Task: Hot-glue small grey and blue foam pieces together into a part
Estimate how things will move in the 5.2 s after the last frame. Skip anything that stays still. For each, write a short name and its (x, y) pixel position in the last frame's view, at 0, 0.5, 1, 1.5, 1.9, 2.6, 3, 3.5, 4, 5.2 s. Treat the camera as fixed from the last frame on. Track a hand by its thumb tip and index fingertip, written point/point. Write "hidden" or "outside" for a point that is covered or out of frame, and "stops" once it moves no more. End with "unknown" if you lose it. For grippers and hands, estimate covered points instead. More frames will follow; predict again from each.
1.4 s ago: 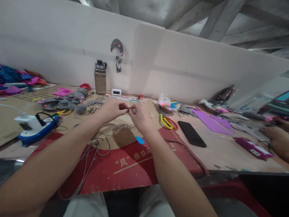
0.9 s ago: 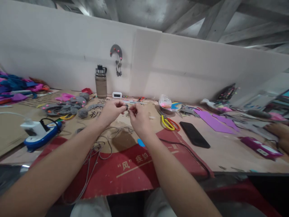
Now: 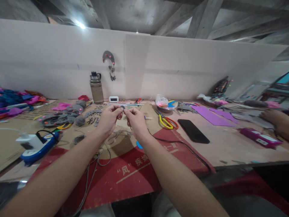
small grey piece with trailing grey yarn: (123, 108) (126, 109) (126, 112) (124, 110) (126, 111) (125, 112) (118, 107) (101, 99) (96, 96) (89, 98)
left hand: (124, 109)/(122, 109) (126, 110)/(127, 109) (126, 110)/(126, 111) (124, 109)/(124, 111) (126, 110)/(125, 112) (128, 112)/(127, 114) (119, 107)/(118, 107) (100, 99)/(101, 99) (96, 96)/(96, 97) (90, 97)/(88, 99)
right hand: (125, 109)/(128, 114) (127, 109)/(129, 113) (127, 111)/(129, 115) (125, 111)/(127, 116) (127, 111)/(129, 112) (128, 112)/(128, 113) (123, 114)/(122, 118) (113, 131)/(116, 136) (138, 120)/(143, 120) (137, 125)/(139, 124)

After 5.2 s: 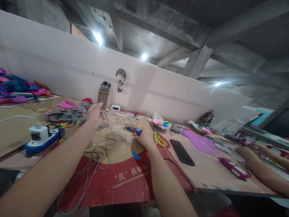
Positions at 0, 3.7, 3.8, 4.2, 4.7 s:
small grey piece with trailing grey yarn: (103, 104) (121, 110) (122, 110) (125, 113) (125, 113)
blue hot glue gun: (137, 131) hidden (138, 131) (144, 133) (144, 133)
left hand: (104, 103)/(102, 105) (121, 110)/(121, 110) (121, 111)/(121, 110) (123, 113)/(124, 112) (125, 113)/(125, 113)

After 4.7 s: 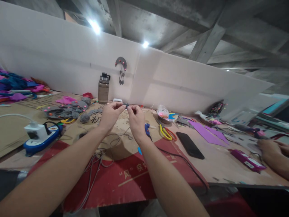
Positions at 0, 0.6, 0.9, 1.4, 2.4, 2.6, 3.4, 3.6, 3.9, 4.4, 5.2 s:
small grey piece with trailing grey yarn: (126, 106) (126, 107) (127, 107) (128, 108) (127, 110) (128, 109) (131, 110) (133, 111) (132, 111) (130, 115) (128, 112)
left hand: (126, 106)/(126, 106) (126, 107)/(126, 107) (126, 108)/(126, 107) (127, 108)/(129, 108) (126, 109)/(127, 109) (127, 109)/(127, 109) (132, 111)/(132, 109) (132, 112)/(134, 109) (130, 112)/(132, 113) (131, 115)/(131, 114) (128, 112)/(127, 113)
right hand: (129, 106)/(128, 110) (130, 107)/(129, 109) (130, 107)/(130, 109) (132, 107)/(130, 108) (130, 111)/(130, 111) (130, 111)/(130, 111) (133, 110)/(133, 109) (137, 110)/(135, 111) (135, 112)/(133, 114) (132, 113)/(131, 115) (131, 112)/(130, 112)

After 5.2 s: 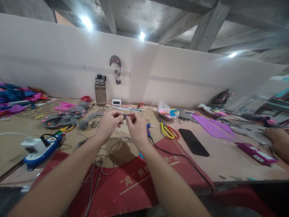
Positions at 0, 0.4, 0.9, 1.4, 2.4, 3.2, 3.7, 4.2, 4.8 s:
small grey piece with trailing grey yarn: (125, 116) (127, 117) (126, 116) (116, 107) (117, 107) (116, 106) (116, 106) (114, 106) (116, 106)
blue hot glue gun: (148, 127) (148, 127) (148, 127) (148, 127) (142, 122) (134, 113) (134, 113) (136, 112) (137, 122)
left hand: (125, 116)/(125, 117) (127, 117)/(127, 118) (127, 116)/(126, 118) (116, 108)/(116, 109) (115, 107)/(116, 108) (115, 106)/(115, 108) (115, 106)/(115, 107) (114, 106)/(114, 106) (115, 106)/(116, 105)
right hand: (128, 117)/(127, 116) (130, 116)/(129, 118) (128, 117)/(128, 115) (125, 120)/(121, 121) (143, 126)/(142, 124) (133, 126)/(129, 123) (132, 125)/(129, 124) (134, 124)/(133, 122) (139, 120)/(142, 120)

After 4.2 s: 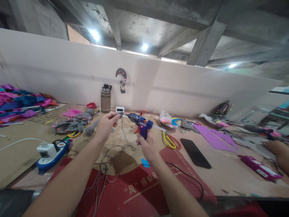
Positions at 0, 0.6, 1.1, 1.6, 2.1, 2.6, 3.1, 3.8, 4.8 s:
small grey piece with trailing grey yarn: (121, 115) (123, 115) (125, 117) (126, 117) (126, 118) (134, 121) (134, 124) (131, 127) (129, 125)
blue hot glue gun: (142, 122) (142, 131) (150, 132) stops
left hand: (121, 115)/(121, 115) (123, 116)/(123, 114) (124, 117)/(124, 117) (124, 118)/(125, 118) (125, 119)/(126, 119) (126, 119)/(129, 120) (121, 118)/(123, 121) (130, 127)/(131, 122) (129, 126)/(129, 124)
right hand: (139, 133)/(138, 131) (144, 128)/(146, 129) (129, 119)/(130, 118) (130, 118)/(129, 119) (129, 118)/(128, 118) (137, 120)/(137, 122) (136, 123)/(136, 125) (134, 126)/(133, 127) (132, 125)/(130, 125)

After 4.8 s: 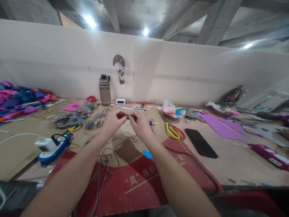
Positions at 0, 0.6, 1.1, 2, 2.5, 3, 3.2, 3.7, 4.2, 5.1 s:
small grey piece with trailing grey yarn: (128, 117) (128, 117) (127, 114) (128, 114) (116, 103) (111, 102) (110, 102) (112, 105) (115, 106) (116, 106)
blue hot glue gun: (150, 123) (150, 123) (150, 123) (150, 123) (150, 123) (144, 123) (143, 124) (132, 109) stops
left hand: (127, 117)/(128, 116) (128, 117)/(127, 117) (127, 113)/(124, 113) (128, 113)/(127, 114) (115, 105)/(114, 104) (109, 103)/(108, 102) (109, 103)/(108, 103) (111, 105)/(111, 106) (114, 106)/(114, 107) (114, 106)/(114, 106)
right hand: (130, 117)/(129, 117) (131, 117)/(130, 114) (130, 117)/(129, 118) (131, 115)/(131, 118) (127, 123)/(126, 127) (146, 127)/(149, 126) (145, 130)/(146, 128) (134, 122)/(131, 115) (134, 122)/(131, 116) (134, 122)/(131, 117)

